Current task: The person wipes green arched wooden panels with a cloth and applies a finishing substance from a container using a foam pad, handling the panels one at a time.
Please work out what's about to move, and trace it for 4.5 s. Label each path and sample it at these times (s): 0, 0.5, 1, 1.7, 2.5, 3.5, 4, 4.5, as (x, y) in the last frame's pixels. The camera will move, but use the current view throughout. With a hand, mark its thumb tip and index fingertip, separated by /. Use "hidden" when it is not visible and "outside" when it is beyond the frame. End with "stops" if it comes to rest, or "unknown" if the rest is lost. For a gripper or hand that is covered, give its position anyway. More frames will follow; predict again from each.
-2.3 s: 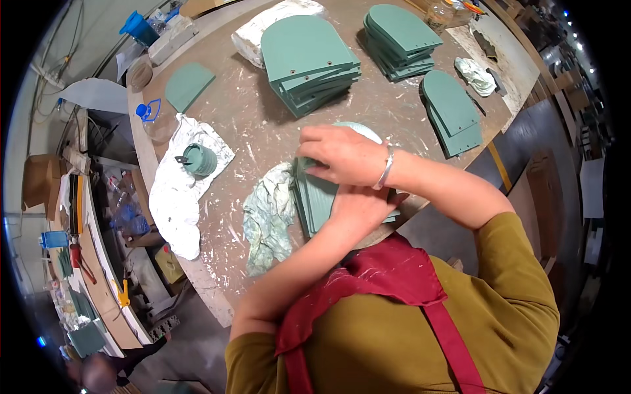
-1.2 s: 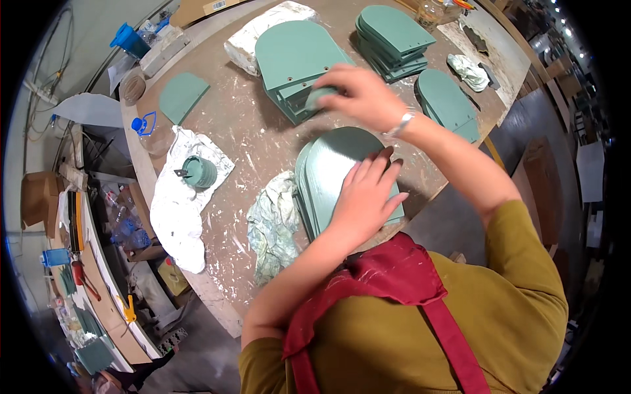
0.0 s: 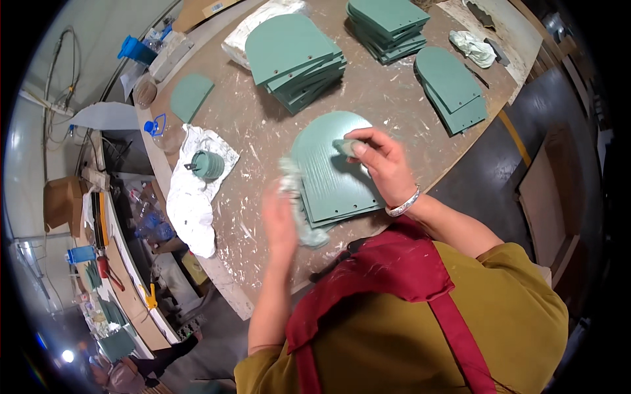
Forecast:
small green-stained foam pad: (346, 148) (327, 212) (316, 213) (298, 108) (358, 96) (370, 88) (299, 179) (292, 185)
crumpled green-stained wiping cloth: (296, 202) (311, 142) (307, 115) (356, 169) (280, 226) (274, 237) stops
green arched wooden panel: (336, 167) (336, 167) (336, 167) (336, 167) (336, 167) (341, 164) (342, 182) (344, 177)
left hand: (293, 197)/(286, 181) (303, 150)/(296, 127) (306, 106)/(293, 107) (376, 190)/(339, 161) (299, 205)/(277, 203) (400, 216)/(385, 182) (392, 176)/(372, 141) (396, 173)/(373, 139)
right hand: (356, 148)/(346, 139) (326, 221)/(318, 207) (320, 221)/(312, 207) (304, 98)/(296, 102) (371, 84)/(360, 90) (381, 79)/(372, 83) (303, 184)/(292, 179) (301, 188)/(290, 190)

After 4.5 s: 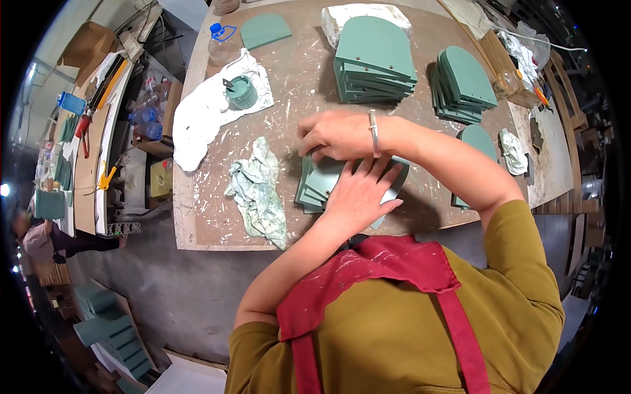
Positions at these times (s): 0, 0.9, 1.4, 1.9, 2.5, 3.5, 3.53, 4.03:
small green-stained foam pad: (309, 155) (355, 124) (364, 120) (379, 121) (401, 148) (406, 190) (403, 190) (431, 191)
green arched wooden panel: (349, 179) (355, 171) (355, 169) stops
left hand: (396, 202)/(396, 163) (396, 201)/(396, 164) (395, 202)/(394, 165) (389, 201)/(392, 166) (370, 162)/(377, 139) (376, 164)/(380, 137) (377, 164)/(380, 137) (372, 169)/(380, 143)
right hand: (315, 161)/(303, 157) (358, 125)/(348, 118) (367, 120)/(365, 113) (378, 119)/(376, 115) (404, 152)/(407, 146) (404, 198)/(415, 181) (399, 203)/(410, 186) (426, 200)/(432, 186)

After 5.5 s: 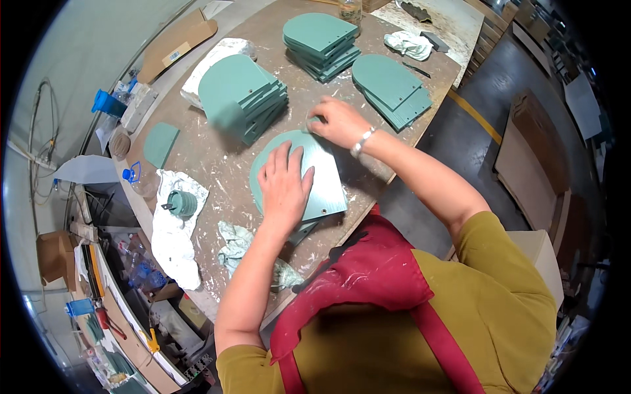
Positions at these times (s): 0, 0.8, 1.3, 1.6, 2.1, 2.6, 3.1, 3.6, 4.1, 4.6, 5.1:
small green-stained foam pad: (313, 124) (296, 228) (371, 186) (368, 151) (308, 135) (304, 128) (377, 116) (359, 103) (247, 166) (401, 68) (437, 90)
crumpled green-stained wiping cloth: (242, 251) (242, 251) (242, 251) (242, 251) (242, 251) (242, 251) (242, 251) (238, 266) (299, 226) (249, 240) (249, 240)
green arched wooden panel: hidden (302, 181) (305, 180) (298, 180) (292, 185) (286, 184) (290, 177) stops
right hand: (316, 126)/(318, 118) (311, 233)/(298, 223) (374, 193)/(370, 180) (380, 148)/(365, 147) (319, 125)/(305, 127) (316, 120)/(306, 124) (389, 112)/(379, 113) (368, 95)/(351, 96) (242, 157)/(237, 158) (409, 60)/(392, 64) (447, 88)/(435, 87)

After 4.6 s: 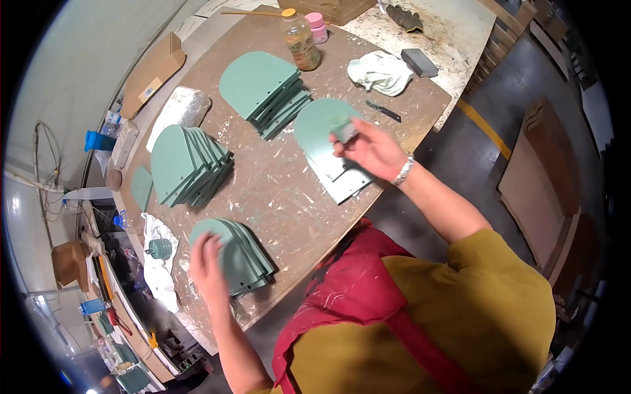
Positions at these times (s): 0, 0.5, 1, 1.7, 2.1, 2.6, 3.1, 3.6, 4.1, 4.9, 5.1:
small green-stained foam pad: (344, 131) (404, 145) (368, 141) (202, 213) (155, 247) (153, 237) (150, 247) (154, 240) (163, 242) (152, 241) (153, 244)
green arched wooden panel: (328, 133) (334, 137) (208, 231) (218, 261) stops
left hand: (210, 242)/(208, 230) (296, 134)/(291, 134) (173, 211)/(176, 204) (197, 267)/(186, 252) (149, 250)/(148, 248) (136, 241)/(138, 240) (140, 237)/(143, 236) (139, 246)/(141, 244) (142, 258)/(140, 257) (141, 247)/(142, 244) (141, 243)/(143, 240)
right hand: (356, 120)/(334, 125) (418, 142)/(402, 141) (383, 135)/(365, 135) (206, 217)/(202, 206) (155, 250)/(154, 241) (160, 236)/(148, 234) (152, 237)/(145, 244) (153, 238)/(156, 236) (161, 235)/(165, 241) (159, 239)/(148, 236) (160, 239)/(148, 244)

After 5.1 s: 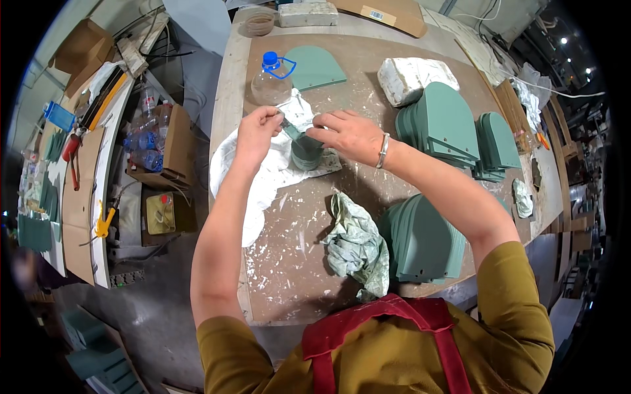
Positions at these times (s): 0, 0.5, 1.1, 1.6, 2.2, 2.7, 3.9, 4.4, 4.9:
small green-stained foam pad: (312, 139) (326, 127) (345, 139) (460, 213) (409, 242) (390, 236) (421, 182) (442, 182) (459, 202)
crumpled green-stained wiping cloth: (356, 245) (356, 245) (356, 245) (327, 244) (386, 284) stops
left hand: (279, 117)/(280, 116) (277, 117)/(276, 117) (286, 131)/(279, 118) (314, 259)/(317, 231) (443, 276)/(453, 254) (442, 273)/(452, 251) (448, 263)/(458, 238) (447, 263)/(457, 238) (445, 262)/(451, 237)
right hand: (328, 144)/(311, 133) (333, 131)/(330, 122) (364, 137)/(354, 146) (474, 212)/(459, 211) (419, 246)/(405, 224) (396, 243)/(380, 239) (423, 183)/(415, 172) (444, 181)/(440, 172) (465, 205)/(465, 198)

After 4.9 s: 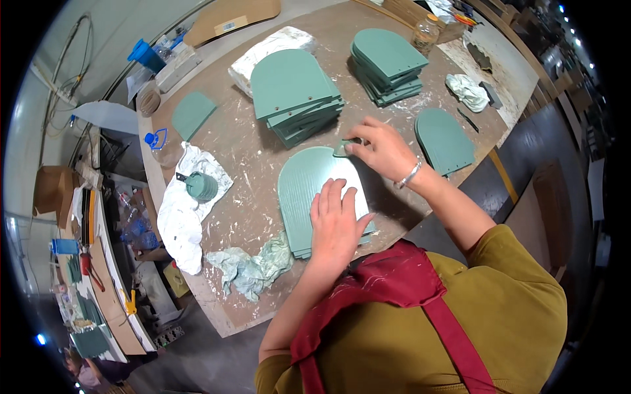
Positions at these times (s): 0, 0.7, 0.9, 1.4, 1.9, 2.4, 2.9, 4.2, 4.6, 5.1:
small green-stained foam pad: (344, 149) (362, 178) (373, 210) (387, 231) (309, 254) (413, 216) (325, 155) (313, 206) (298, 215) (293, 224)
crumpled green-stained wiping cloth: (250, 268) (250, 268) (250, 268) (250, 268) (250, 268) (250, 268) (297, 248) (265, 204) (250, 183) (286, 165)
left hand: (366, 216)/(352, 189) (327, 216)/(319, 177) (326, 216)/(319, 176) (304, 212)/(305, 174) (306, 211)/(310, 174) (280, 217)/(274, 182) (286, 260)/(284, 233) (280, 212)/(275, 198) (255, 193)/(258, 189) (280, 176)/(274, 167)
right hand: (351, 148)/(351, 140) (370, 186)/(372, 175) (381, 221)/(381, 209) (392, 242)/(393, 220) (316, 259)/(304, 245) (415, 225)/(418, 205) (339, 152)/(325, 155) (325, 207)/(316, 197) (307, 220)/(304, 206) (300, 231)/(298, 214)

